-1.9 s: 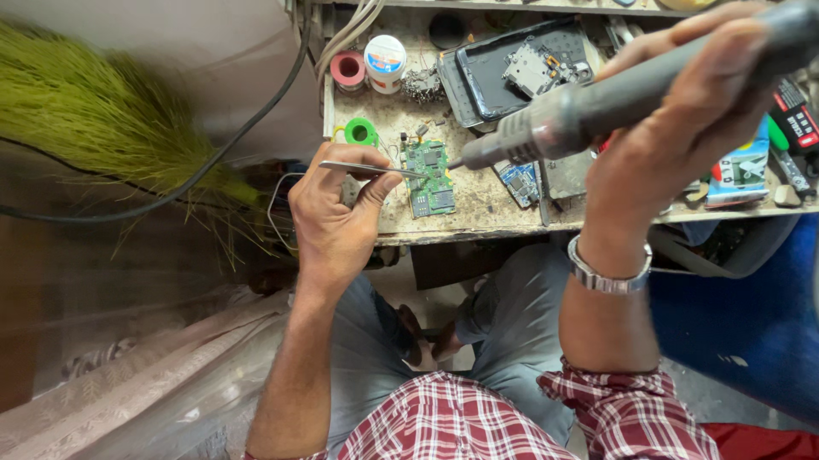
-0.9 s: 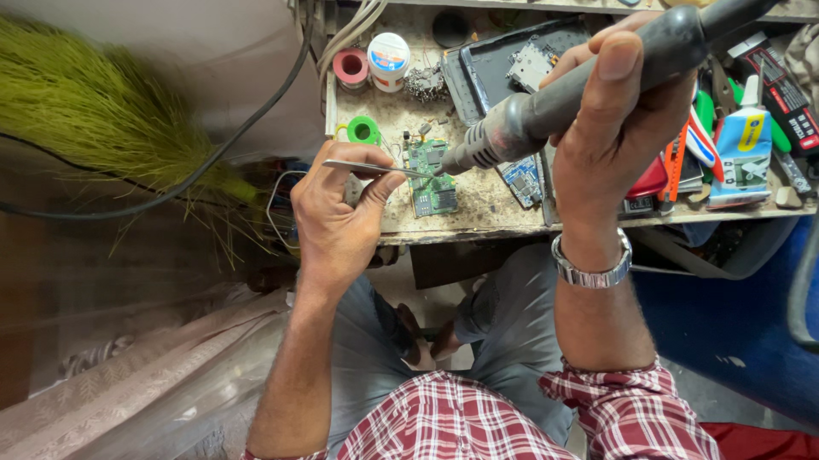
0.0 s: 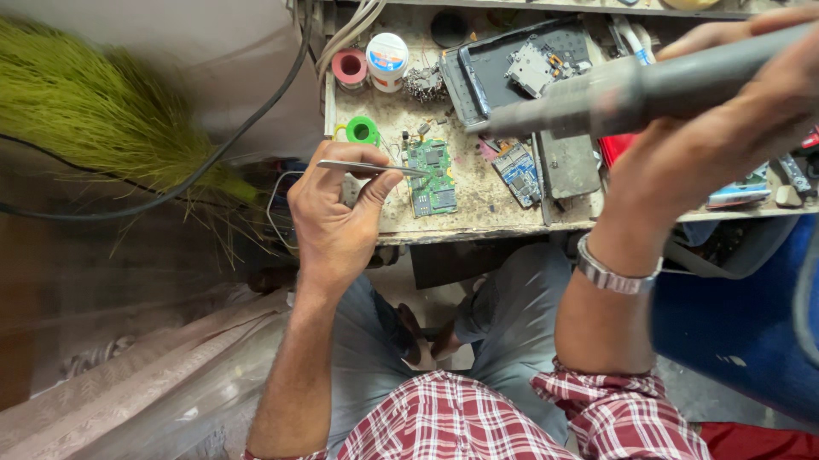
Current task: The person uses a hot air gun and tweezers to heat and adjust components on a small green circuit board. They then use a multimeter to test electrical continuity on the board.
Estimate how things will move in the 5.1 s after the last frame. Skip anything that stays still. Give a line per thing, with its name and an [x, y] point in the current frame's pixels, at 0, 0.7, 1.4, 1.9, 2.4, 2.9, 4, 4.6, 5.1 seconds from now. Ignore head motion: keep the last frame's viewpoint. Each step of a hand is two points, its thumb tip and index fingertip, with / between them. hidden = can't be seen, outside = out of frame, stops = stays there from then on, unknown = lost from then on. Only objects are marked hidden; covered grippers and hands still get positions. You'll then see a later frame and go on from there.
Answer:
grey hot air gun: [653, 92] [690, 113] [605, 109] [600, 106] [598, 106] [605, 105] [599, 108] [649, 105] outside
metal tweezers: [371, 167] [384, 174] [384, 174] [389, 177] [389, 178] [388, 175] [389, 173] [376, 171] [344, 168]
left hand: [403, 173]/[380, 159] [411, 182]/[391, 168] [411, 182]/[391, 167] [416, 183]/[394, 170] [415, 183]/[394, 171] [416, 184]/[393, 168] [415, 184]/[394, 168] [408, 179]/[385, 160] [376, 168]/[353, 158]
right hand: [752, 69]/[735, 59] outside/[781, 74] [659, 67]/[636, 71] [652, 72]/[626, 70] [650, 71]/[629, 65] [662, 75]/[639, 65] [650, 72]/[632, 62] [749, 87]/[722, 56] outside

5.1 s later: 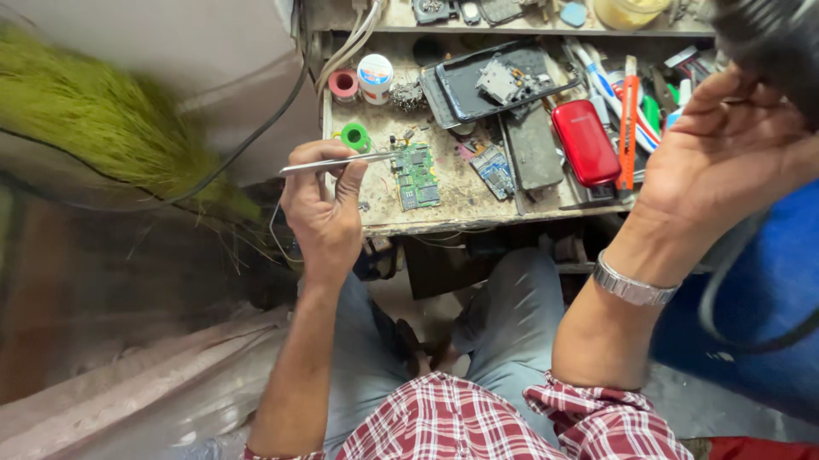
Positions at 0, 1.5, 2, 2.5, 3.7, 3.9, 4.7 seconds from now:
grey hot air gun: [774, 38] outside outside outside hidden hidden hidden
metal tweezers: [338, 162] [357, 150] [365, 148] [353, 154] [454, 200] stops
left hand: [365, 161]/[345, 153] [375, 151]/[359, 142] [382, 149]/[367, 141] [364, 148]/[358, 148] [227, 307]/[211, 305] [278, 284]/[265, 280] [291, 235]/[281, 224]
right hand: outside/[776, 83] outside outside unknown

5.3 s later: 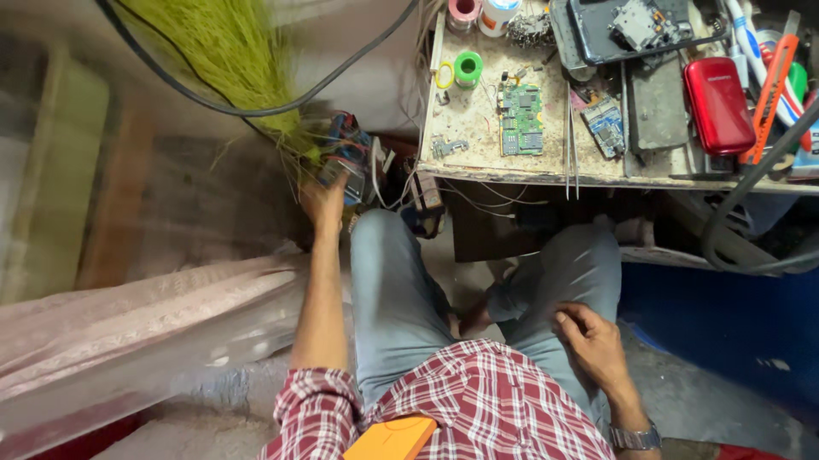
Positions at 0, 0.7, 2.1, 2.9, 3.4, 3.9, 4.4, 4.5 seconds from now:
blue digital multimeter: [343, 160] [309, 293] [468, 304] [454, 375] [452, 405] [234, 288] [393, 309] [409, 313]
red test probe with lead: hidden [318, 270] [500, 329] [480, 395] [491, 336] [591, 370] [742, 397] [742, 437]
left hand: [344, 170]/[326, 164] [278, 312]/[274, 297] [472, 318]/[443, 292] [416, 348]/[429, 302] [450, 429]/[395, 374] [150, 357]/[142, 283] [363, 266]/[374, 251] [391, 267]/[403, 255]
right hand: [557, 311]/[555, 301] [558, 305]/[553, 296] [533, 315]/[529, 283] [537, 413]/[490, 317] [502, 431]/[423, 408] [652, 383]/[646, 368] outside outside

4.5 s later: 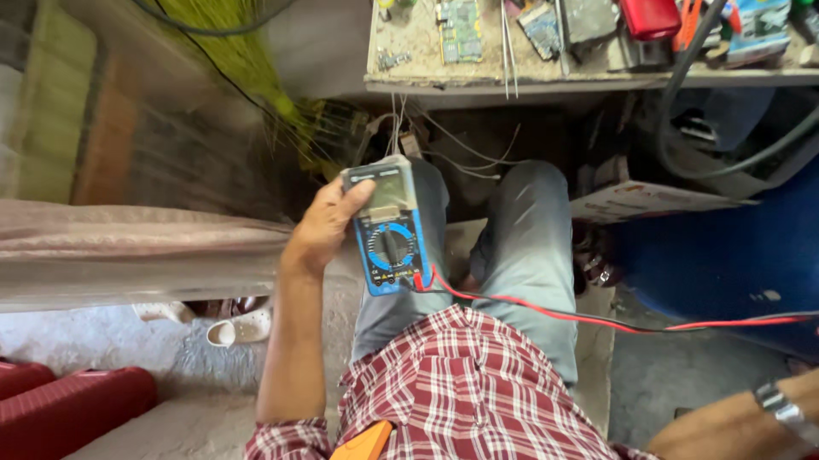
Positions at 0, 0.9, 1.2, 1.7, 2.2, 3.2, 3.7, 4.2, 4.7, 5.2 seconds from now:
blue digital multimeter: [388, 227] [402, 247] [400, 242] [396, 247] [396, 247] [390, 239] [390, 239] [389, 240] [397, 249] [403, 227]
red test probe with lead: [729, 323] [616, 257] [545, 244] [512, 290] [556, 299] [389, 246] [383, 259] [385, 267] [482, 223] [483, 249]
black test probe with lead: hidden hidden [523, 240] [505, 308] [545, 306] [410, 239] [405, 252] [411, 268] [500, 229] [510, 287]
left hand: [367, 184]/[380, 179] [386, 202]/[373, 204] [400, 238]/[373, 206] [493, 308]/[501, 286] [515, 320]/[506, 277] [391, 283]/[375, 264] [388, 285]/[379, 265] [389, 282]/[375, 262] [392, 285]/[375, 267] [470, 263]/[466, 236]
right hand: [790, 355]/[772, 347] [801, 291]/[727, 281] [648, 286]/[593, 279] [505, 312]/[508, 239] [523, 301]/[511, 288] [383, 261]/[402, 251] [391, 264]/[391, 253] [411, 267]/[380, 254] [476, 221]/[468, 226] [499, 265]/[487, 257]

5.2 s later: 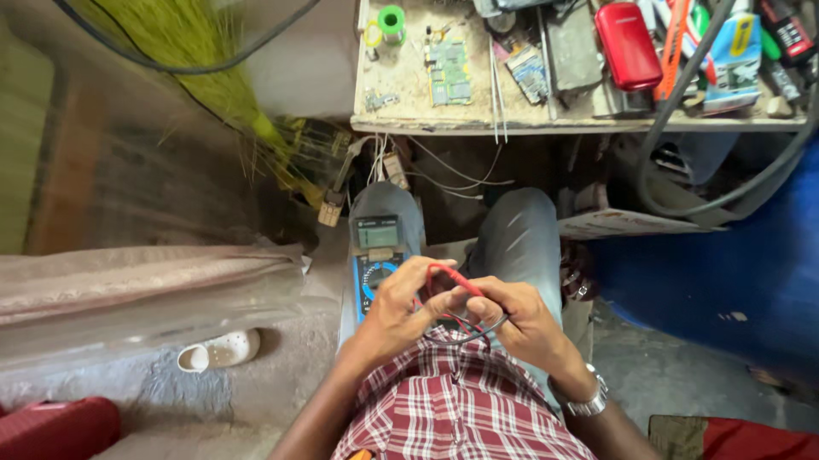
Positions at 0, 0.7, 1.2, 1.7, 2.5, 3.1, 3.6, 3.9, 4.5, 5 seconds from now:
metal tweezers: [496, 92] [496, 92] [496, 92] [499, 92] [547, 99] stops
red test probe with lead: [461, 281] [471, 307] [426, 274] [424, 314] [399, 318] [387, 296] [411, 301] [426, 304] [418, 287] [513, 226]
black test probe with lead: [486, 319] [489, 298] [586, 232] [520, 143] [557, 165] [593, 189] [556, 258] [502, 257] [718, 314] [498, 265]
left hand: [447, 295]/[444, 268] [472, 321]/[481, 286] [420, 299]/[418, 282] [426, 321]/[426, 301] [414, 301]/[414, 282] [397, 256]/[391, 228] [451, 266]/[455, 243] [464, 279]/[467, 251] [447, 261]/[456, 233] [488, 227]/[496, 186]
right hand: [476, 298]/[465, 288] [479, 319]/[486, 291] [550, 196]/[563, 188] [494, 113]/[515, 115] [544, 125]/[563, 137] [581, 132]/[585, 131] [667, 223]/[559, 224] [546, 238]/[540, 233] [771, 236]/[753, 209] [524, 282]/[504, 254]

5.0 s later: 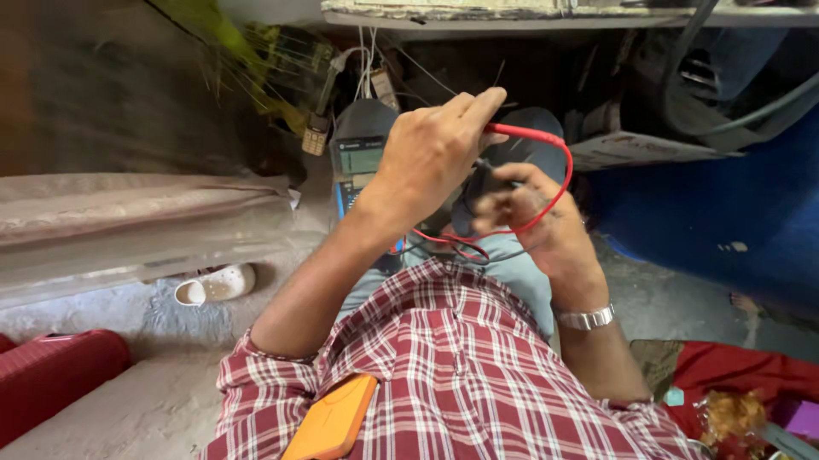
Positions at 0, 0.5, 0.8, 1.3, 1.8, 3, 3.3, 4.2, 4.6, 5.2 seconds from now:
red test probe with lead: [518, 132] [632, 193] [592, 243] [533, 234] [660, 296] [527, 170] [620, 152] outside outside outside
black test probe with lead: [499, 179] [641, 207] [612, 237] [522, 244] [666, 278] [508, 166] [470, 158] outside outside outside
left hand: [490, 134]/[501, 82] [444, 247]/[443, 218] [481, 243]/[479, 231] [480, 207]/[482, 207] [445, 220]/[447, 217] [499, 194]/[516, 170] [469, 124]/[485, 77] outside outside outside
right hand: [528, 196]/[507, 167] [661, 187]/[674, 172] [610, 219]/[622, 215] [505, 262]/[502, 232] [674, 254]/[680, 252] [504, 195]/[545, 111] [564, 136]/[584, 114] outside outside outside

